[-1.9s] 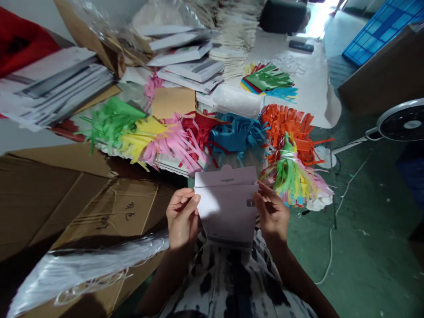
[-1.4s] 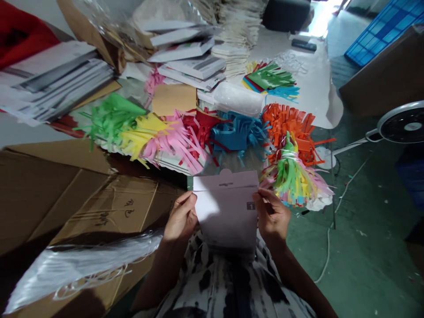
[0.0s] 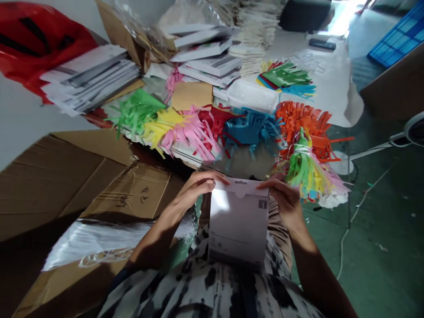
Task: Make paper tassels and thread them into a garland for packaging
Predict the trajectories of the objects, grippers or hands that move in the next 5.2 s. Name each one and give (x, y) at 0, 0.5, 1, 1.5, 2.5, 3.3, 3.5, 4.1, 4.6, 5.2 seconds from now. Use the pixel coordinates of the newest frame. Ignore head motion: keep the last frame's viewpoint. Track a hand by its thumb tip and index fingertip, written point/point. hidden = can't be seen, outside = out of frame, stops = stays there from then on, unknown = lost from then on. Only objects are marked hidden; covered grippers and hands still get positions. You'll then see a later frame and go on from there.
white printed packaging box: (239, 222) (248, 254) (259, 270) (264, 271) (263, 263) (260, 264) (259, 264) (255, 261) (258, 266) (261, 263)
left hand: (221, 183)/(226, 185) (237, 208)/(234, 193) (246, 226)/(252, 216) (269, 220)/(267, 228) (284, 249)/(282, 234) (276, 251)/(278, 238) (274, 253)/(276, 237) (271, 252)/(273, 236) (272, 257)/(273, 245) (272, 254)/(271, 240)
right hand: (269, 189)/(258, 189) (277, 217)/(275, 206) (292, 241)/(290, 230) (289, 249)/(285, 226) (298, 238)/(291, 234) (292, 240)/(284, 232) (290, 238)/(280, 230) (287, 237)/(277, 225) (285, 238)/(285, 218) (283, 234)/(284, 223)

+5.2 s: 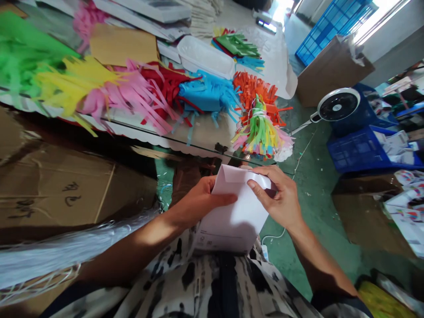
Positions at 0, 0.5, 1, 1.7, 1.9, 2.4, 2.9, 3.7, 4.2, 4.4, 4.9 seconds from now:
white printed packaging box: (233, 212) (232, 210) (229, 207) (233, 210) (233, 211) (234, 210) (233, 210) (236, 204) (233, 208) (234, 208) (239, 206)
left hand: (242, 198)/(239, 192) (245, 174)/(240, 163) (238, 165)/(235, 167) (245, 196)/(240, 183) (245, 198)/(240, 187) (244, 202)/(240, 192) (251, 178)/(240, 182) (241, 165)/(234, 175) (239, 176)/(231, 176) (239, 176)/(236, 175) (246, 169)/(243, 169)
right hand: (249, 182)/(249, 173) (250, 179)/(252, 173) (247, 179)/(248, 172) (250, 185)/(254, 182) (249, 185)/(255, 183) (247, 186)/(256, 183) (248, 193)/(249, 190) (260, 178)/(262, 189) (253, 183)/(254, 188) (252, 183)/(255, 190) (258, 181)/(257, 178)

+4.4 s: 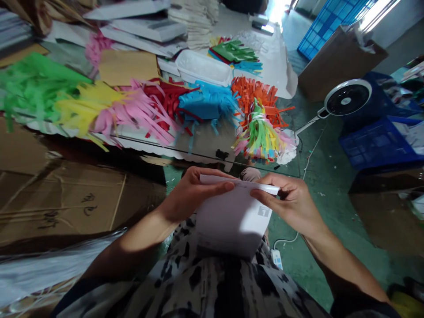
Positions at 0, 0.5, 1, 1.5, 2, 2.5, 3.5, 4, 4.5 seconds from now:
white printed packaging box: (233, 217) (236, 214) (238, 212) (239, 217) (215, 181) (218, 189) (230, 201) (227, 197) (220, 143)
yellow-tan sticker sheet: (129, 67) (129, 67) (129, 67) (129, 67) (129, 67) (129, 67) (129, 67) (129, 67) (122, 56)
left hand: (236, 186)/(235, 183) (243, 178)/(241, 177) (265, 183)/(263, 179) (266, 189)/(264, 187) (238, 216)/(252, 221) (243, 249)/(254, 252) (229, 162)/(222, 164) (201, 140)/(210, 145) (136, 58)/(146, 66)
right hand: (251, 191)/(255, 198) (257, 188)/(256, 185) (268, 187)/(268, 186) (274, 195)/(273, 193) (257, 207)/(260, 210) (262, 231)/(254, 230) (268, 169)/(264, 183) (259, 146)/(262, 167) (223, 72)/(229, 92)

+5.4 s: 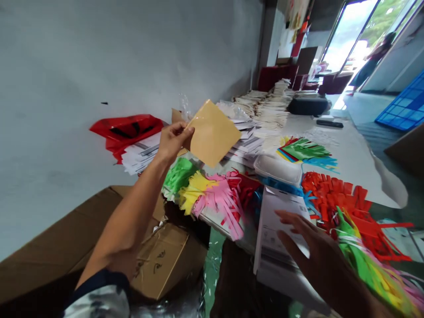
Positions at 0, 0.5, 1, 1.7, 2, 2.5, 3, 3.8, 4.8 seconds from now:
yellow-tan sticker sheet: (212, 133) (241, 217) (249, 226) (252, 248) (244, 248) (233, 199) (227, 189) stops
left hand: (195, 129)/(192, 132) (230, 196)/(228, 186) (241, 195)/(247, 201) (255, 212)/(261, 205) (249, 218)/(253, 209) (234, 179)/(233, 175) (257, 188)/(262, 179) (281, 219)/(279, 204) (286, 218)/(284, 206)
right hand: (282, 232)/(276, 214) (265, 195)/(266, 175) (271, 203)/(268, 185) (256, 207)/(245, 200) (249, 219)/(241, 216) (307, 194)/(306, 199) (293, 192)/(294, 195) (284, 198)/(283, 200) (291, 200)/(282, 199)

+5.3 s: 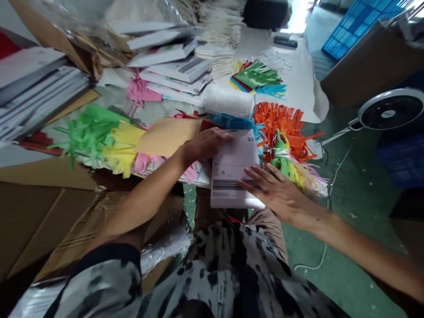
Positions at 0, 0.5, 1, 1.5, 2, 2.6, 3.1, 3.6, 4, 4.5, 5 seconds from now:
white printed packaging box: (236, 169) hidden (251, 215) (275, 158) (269, 146) (274, 144) (270, 143) (288, 152) (274, 154) (295, 163) (275, 165)
multicolored tassel garland bundle: (290, 165) (290, 165) (290, 165) (290, 165) (286, 175) (347, 124) (283, 171) (294, 181) (279, 186) (283, 194) (287, 202)
left hand: (222, 140)/(236, 138) (228, 156)/(232, 113) (234, 187)/(223, 181) (254, 145)/(265, 139) (269, 171)/(273, 158) (275, 166)/(275, 162) (277, 171)/(275, 166) (292, 187)/(301, 182) (243, 152)/(244, 152) (274, 173)/(271, 168) (267, 171)/(265, 168)
right hand: (266, 195)/(240, 184) (340, 150)/(331, 122) (277, 222)/(289, 209) (299, 222)/(281, 216) (285, 150)/(271, 140) (335, 173)/(329, 159) (287, 197)/(277, 187) (285, 189)/(277, 185) (276, 191)/(272, 186) unknown

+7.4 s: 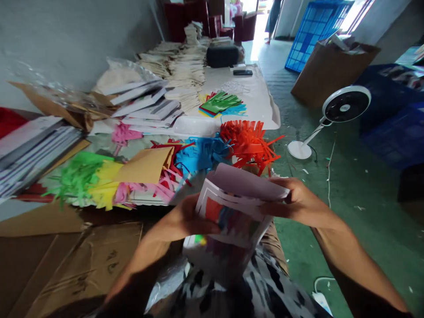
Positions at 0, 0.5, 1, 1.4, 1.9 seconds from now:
white printed packaging box: (231, 221) (207, 217) (204, 239) (209, 245) (212, 257)
left hand: (220, 228)/(222, 200) (204, 221)/(194, 217) (203, 248)/(198, 236) (186, 245)/(176, 225) (188, 240)/(185, 230)
right hand: (262, 210)/(256, 196) (218, 213)/(219, 203) (220, 227)/(227, 204) (230, 229)/(230, 209) (238, 228)/(234, 218)

